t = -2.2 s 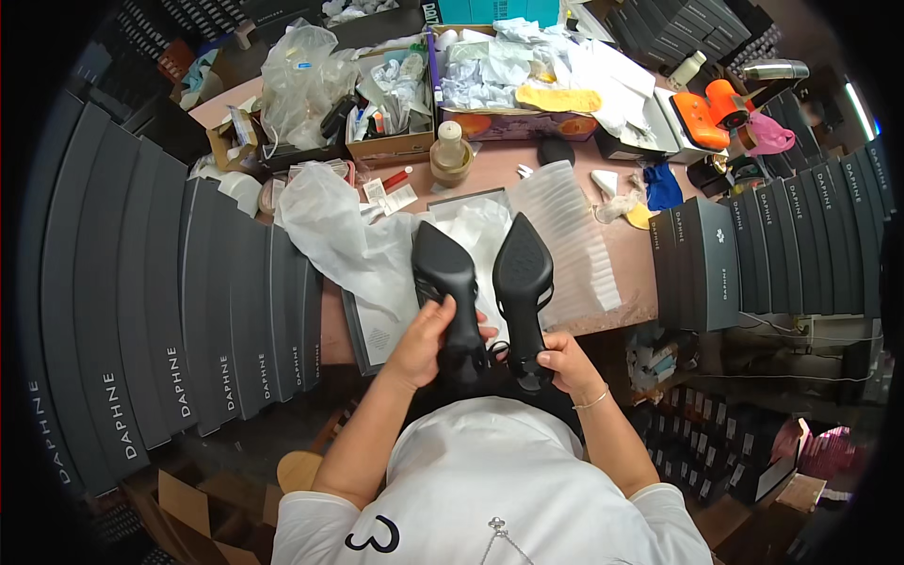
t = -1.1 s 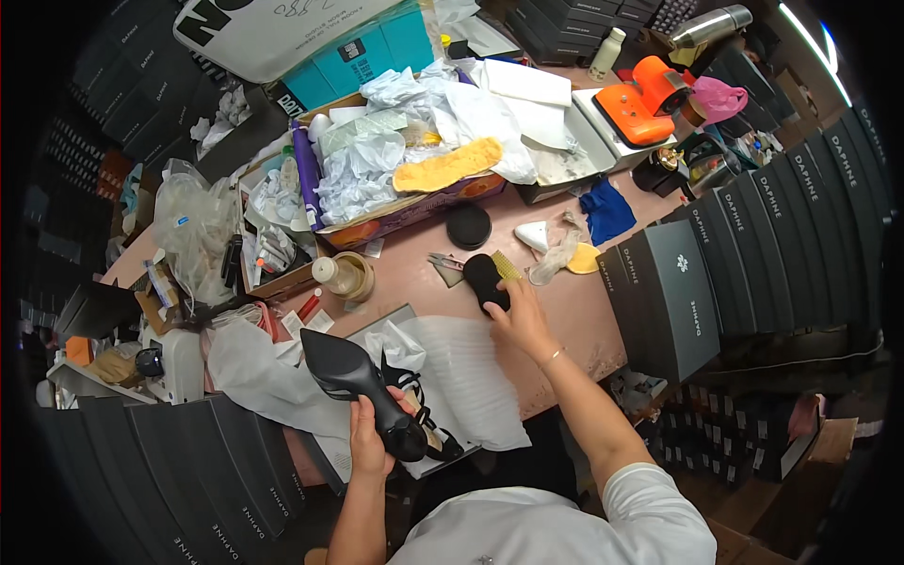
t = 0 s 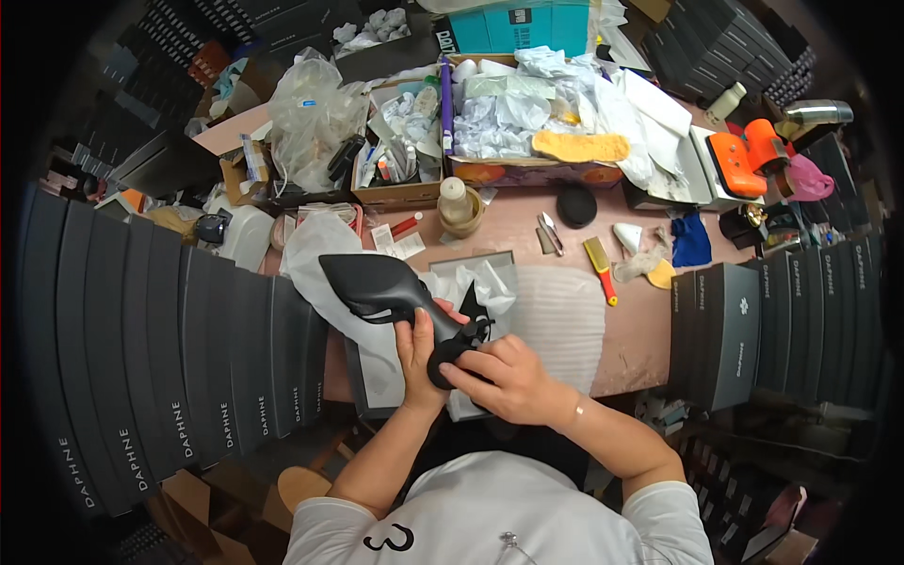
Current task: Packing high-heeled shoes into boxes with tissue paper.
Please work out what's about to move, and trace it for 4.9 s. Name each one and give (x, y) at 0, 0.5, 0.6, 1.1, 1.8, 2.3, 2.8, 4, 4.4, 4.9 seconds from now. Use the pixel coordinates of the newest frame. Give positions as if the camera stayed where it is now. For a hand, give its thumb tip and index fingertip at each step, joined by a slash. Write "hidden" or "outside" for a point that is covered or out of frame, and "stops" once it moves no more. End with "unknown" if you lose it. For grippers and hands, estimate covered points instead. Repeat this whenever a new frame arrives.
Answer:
black high-heeled shoe: (398, 304) (363, 347) (383, 342) (364, 363) stops
black high-heeled shoe: (473, 314) (473, 314) (473, 314) (492, 350) (462, 398) (442, 395) (412, 341) (612, 411) (603, 430) (487, 399)
black oval sponge: (446, 363) (447, 440) (474, 405) (550, 353) (490, 364) (499, 397) (494, 398) (644, 316) stops
white translucent shoe bag: (483, 290) (483, 290) (483, 290) (483, 290) (483, 290) (483, 290) (483, 290) (572, 265) (519, 226) (467, 321)
left hand: (415, 308)/(433, 305) (378, 335)/(388, 346) (390, 354)/(378, 336) (484, 370)/(501, 356) (492, 408)/(486, 403) (468, 388)/(470, 383) (376, 278)/(400, 292) (529, 315)/(549, 298) (481, 340)/(487, 328) (403, 407)/(402, 370)
right hand: (477, 387)/(452, 367) (465, 452)/(450, 435) (489, 420)/(480, 395) (559, 348)/(558, 333) (514, 386)/(498, 365) (515, 422)/(500, 399) (510, 427)/(497, 405) (632, 471)/(607, 395) (625, 481)/(590, 421) (497, 423)/(492, 388)

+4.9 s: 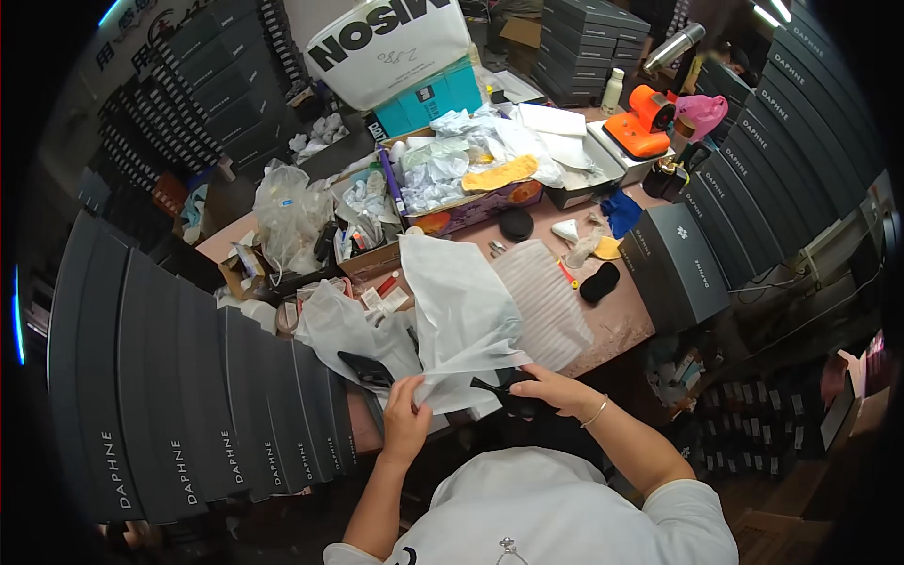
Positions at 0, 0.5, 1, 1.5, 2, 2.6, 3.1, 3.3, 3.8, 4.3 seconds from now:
black high-heeled shoe: (369, 373) (369, 373) (369, 373) (416, 379) (493, 376) (423, 414) (418, 447) (400, 455) (421, 404) (460, 374)
black high-heeled shoe: (497, 379) (502, 354) (563, 299) (575, 302) stops
white translucent shoe bag: (459, 318) (494, 326) (576, 313) stops
white translucent shoe bag: (346, 332) (346, 332) (346, 332) (346, 332) (377, 352) (389, 383) (384, 379) (378, 388) (400, 402) (460, 358)
left hand: (430, 411)/(421, 377) (489, 399)/(508, 380) (464, 390)/(443, 370) (445, 406)/(450, 402) (322, 305)/(327, 311) (390, 448)/(362, 435) (386, 424)/(382, 417) (372, 420)/(369, 407) (385, 365)/(382, 354) (529, 456)/(537, 433)
right hand: (511, 392)/(500, 374) (502, 368)/(487, 355) (564, 314)/(562, 295) (501, 414)/(482, 388) (534, 445)/(520, 422) (463, 436)/(442, 402) (481, 467)/(442, 436) (465, 473)/(425, 444) (497, 395)/(452, 395) (468, 386)/(471, 350)

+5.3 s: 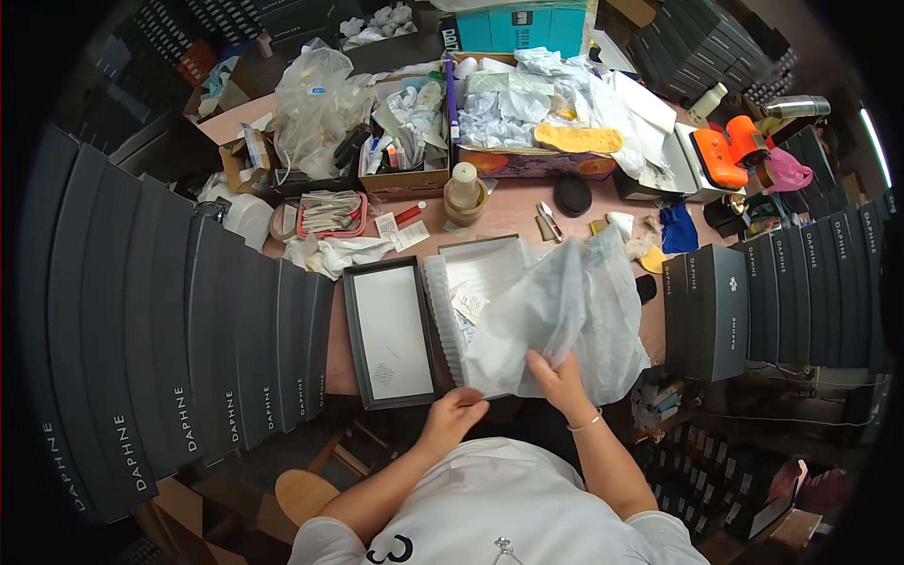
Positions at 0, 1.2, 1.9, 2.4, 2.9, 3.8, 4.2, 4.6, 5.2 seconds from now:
black high-heeled shoe: (554, 318) (475, 335) (481, 335) hidden hidden hidden hidden hidden hidden
black high-heeled shoe: (613, 304) (613, 304) (613, 304) (613, 304) (613, 304) (613, 321) (514, 366) (494, 306) hidden
white translucent shoe bag: (616, 314) (616, 314) (616, 314) (616, 314) (616, 314) (610, 323) (515, 369) (495, 306) (473, 282)
white translucent shoe bag: (530, 322) (475, 335) (482, 335) hidden hidden hidden hidden hidden hidden
ribbed white tissue paper: (508, 268) (508, 268) (516, 321) (514, 329) (586, 329) (638, 354) (638, 354) (638, 354) (496, 346)
left hand: (481, 406)/(479, 392) (452, 393)/(461, 402) (457, 383)/(459, 380) (453, 388)/(449, 365) (504, 342)/(498, 336) (546, 308)/(549, 311) (491, 366)/(496, 316) (515, 326)/(491, 312) (440, 336)/(438, 323)
right hand: (530, 356)/(527, 349) (485, 371)/(497, 362) (488, 372)/(498, 360) (480, 318)/(479, 292) (632, 376)/(654, 349) (651, 299)/(650, 280) (568, 436)/(555, 398) (506, 341)/(526, 311) (481, 346)/(493, 308)

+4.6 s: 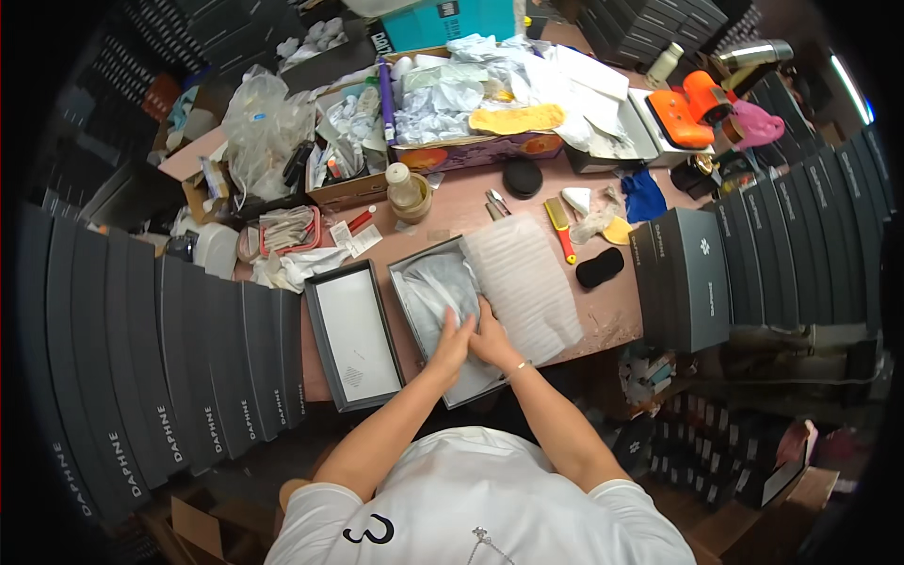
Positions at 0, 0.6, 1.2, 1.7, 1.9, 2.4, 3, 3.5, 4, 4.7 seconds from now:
white translucent shoe bag: (448, 299) (418, 280) hidden hidden hidden hidden hidden hidden hidden hidden
grey shoebox base: (455, 322) (455, 322) (455, 322) (435, 333) (428, 332) (690, 241) hidden hidden hidden hidden
grey DAPHNE shoebox lid: (355, 335) (355, 335) (320, 336) (429, 326) (432, 326) (737, 256) stops
ribbed white tissue paper: (525, 287) (430, 334) (418, 333) hidden hidden hidden hidden hidden hidden hidden
grey shoebox base: hidden hidden hidden hidden hidden hidden hidden (361, 363) (442, 338) (464, 322)
grey DAPHNE shoebox lid: hidden hidden hidden hidden hidden hidden hidden (342, 383) (439, 334) (336, 332)
left hand: (468, 316)/(447, 305) (395, 338)/(392, 325) (322, 397)/(326, 396) (396, 338)/(394, 334) (396, 337)/(407, 339) (569, 369)/(582, 326) unknown
right hand: (461, 333)/(480, 299) (437, 342)/(441, 303) (425, 377)/(429, 317) (452, 323)/(460, 320) (452, 338)/(471, 312) (691, 289)/(726, 239) unknown

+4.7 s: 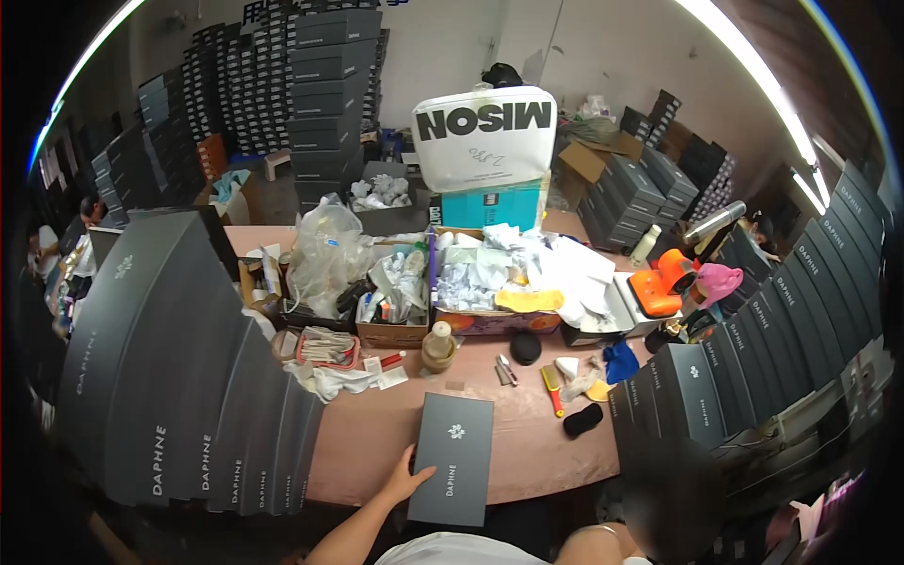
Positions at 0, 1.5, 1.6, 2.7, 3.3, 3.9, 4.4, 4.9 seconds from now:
grey shoebox base: (452, 465) (452, 465) (452, 465) (452, 465) (452, 465) (456, 455) (464, 443) (442, 437)
ribbed white tissue paper: hidden (415, 449) (388, 461) (380, 450) (414, 458) (520, 443) (489, 441) (464, 419)
shoe wrapped in white bag: hidden (457, 450) (457, 450) (457, 443) (528, 410) stops
black high-heeled shoe: hidden hidden hidden hidden hidden (462, 459) (473, 451) (436, 448)
white translucent shoe bag: hidden hidden hidden hidden hidden (462, 459) (473, 451) (436, 450)
paper tags and silica packet: hidden (450, 442) (448, 442) (401, 482) (429, 460) (442, 459) (445, 460) (427, 444)
left hand: (433, 466)/(413, 442) (432, 460)/(431, 452) (382, 455)/(379, 449) (396, 468)/(398, 452) (443, 465)/(439, 461) (433, 465)/(418, 448) (425, 467)/(412, 438) (416, 468)/(406, 446)
right hand: outside (424, 501)/(408, 468) (465, 472)/(457, 435) (452, 480)/(464, 477) (492, 473)/(504, 429) (510, 517)/(508, 523) (499, 467)/(494, 442) (440, 438)/(449, 405)

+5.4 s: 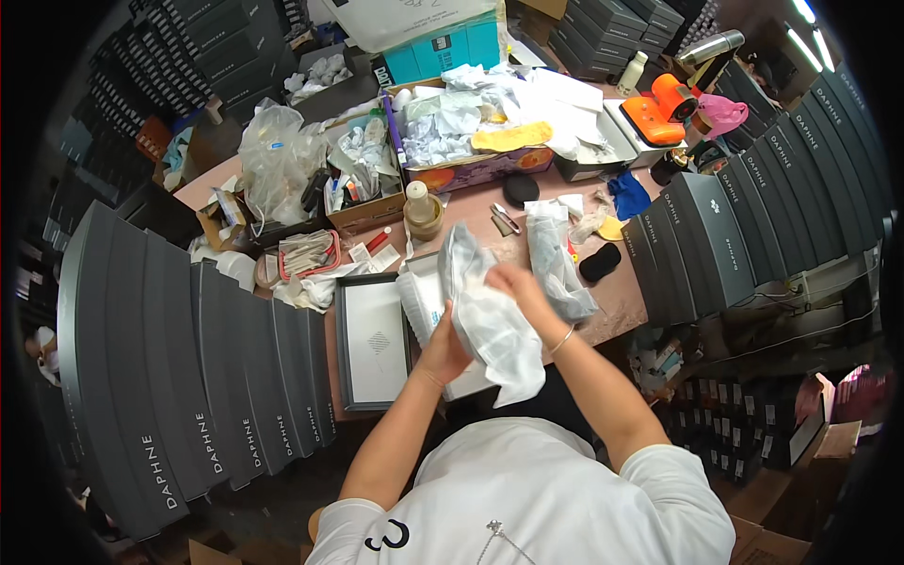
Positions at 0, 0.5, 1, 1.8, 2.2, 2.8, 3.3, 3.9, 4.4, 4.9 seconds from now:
black high-heeled shoe: (483, 304) (421, 350) (410, 338) (397, 338) (443, 313) (427, 308) (529, 272) (440, 359) (430, 354) (447, 357)
white translucent shoe bag: (490, 314) (439, 357) (431, 350) (417, 344) (459, 321) (458, 280) (378, 269) (374, 277) stops
left hand: (450, 300)/(480, 299) (374, 311)/(416, 302) (357, 325)/(396, 304) (355, 325)/(388, 299) (343, 320)/(398, 278) (298, 262)/(345, 267) (379, 338)/(372, 331) (395, 340)/(443, 335) (385, 344)/(434, 335) (402, 342)/(452, 340)
right hand: (487, 283)/(488, 276) (508, 332)/(505, 320) (478, 379)/(477, 401) (464, 386)/(460, 364) (497, 346)/(486, 326) (516, 304)/(489, 295) (593, 241)/(581, 243) (444, 337)/(435, 323) (433, 328)/(435, 316) (451, 329)/(440, 318)

